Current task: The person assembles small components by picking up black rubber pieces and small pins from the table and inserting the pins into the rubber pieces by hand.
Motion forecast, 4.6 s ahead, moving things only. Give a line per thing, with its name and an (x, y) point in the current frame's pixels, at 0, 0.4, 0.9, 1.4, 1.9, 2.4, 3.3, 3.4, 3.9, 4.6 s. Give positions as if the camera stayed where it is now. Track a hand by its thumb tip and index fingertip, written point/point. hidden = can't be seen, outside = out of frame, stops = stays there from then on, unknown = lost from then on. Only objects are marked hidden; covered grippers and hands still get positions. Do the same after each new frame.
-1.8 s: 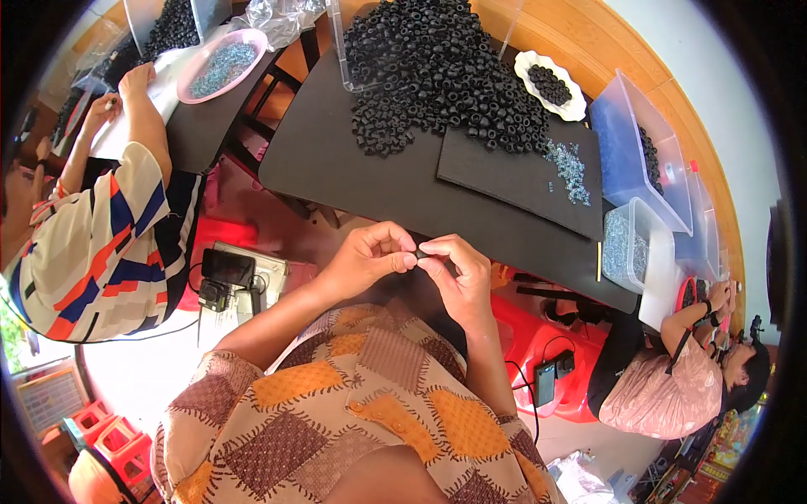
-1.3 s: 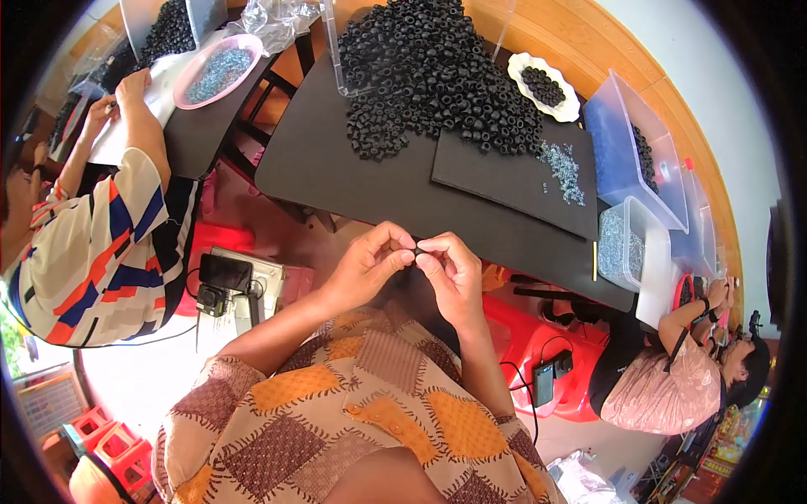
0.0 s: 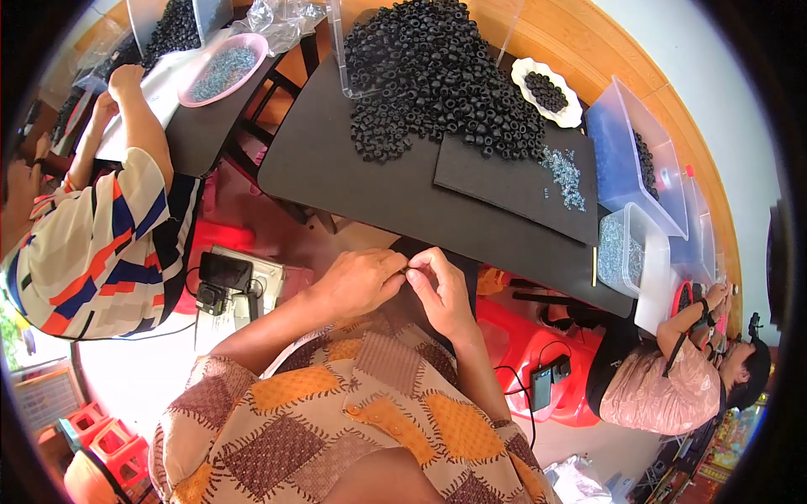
small black rubber piece: (407, 268) (406, 271) (408, 269) (409, 275) (409, 279) (413, 278) (418, 279) (418, 282) (407, 286) hidden
left hand: (400, 279)/(395, 270) (399, 283)/(390, 276) (399, 280)/(389, 277) (400, 285)/(390, 281) (401, 288)/(394, 284) (408, 288)/(397, 284) (413, 278)/(413, 281) (412, 279)/(421, 276) (402, 290)/(414, 283) (389, 294)/(392, 279)
right hand: (411, 271)/(416, 267) (409, 274)/(416, 273) (409, 273)/(414, 273) (413, 276)/(414, 276) (412, 281)/(415, 282) (414, 280)/(420, 281) (419, 283)/(423, 275) (421, 282)/(423, 271) (407, 289)/(406, 266) (393, 303)/(391, 287)

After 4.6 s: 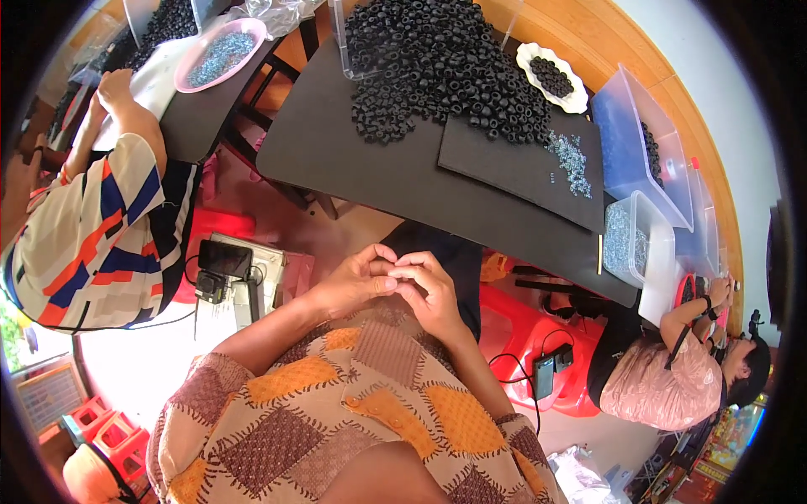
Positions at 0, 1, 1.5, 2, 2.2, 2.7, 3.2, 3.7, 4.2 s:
small black rubber piece: hidden hidden hidden hidden hidden hidden hidden (412, 283) (428, 214)
left hand: (392, 278)/(395, 263) (385, 288)/(387, 272) (386, 289)/(385, 275) (390, 286)/(386, 275) (391, 284)/(388, 274) (388, 287)/(389, 275) (400, 287)/(398, 278) (408, 284)/(404, 274) (430, 230)/(419, 200)
right hand: (396, 288)/(394, 271) (392, 291)/(391, 279) (389, 292)/(389, 283) (388, 290)/(392, 282) (389, 290)/(393, 281) (390, 291)/(393, 281) (399, 289)/(401, 280) (407, 288)/(410, 275) (454, 224)/(449, 213)

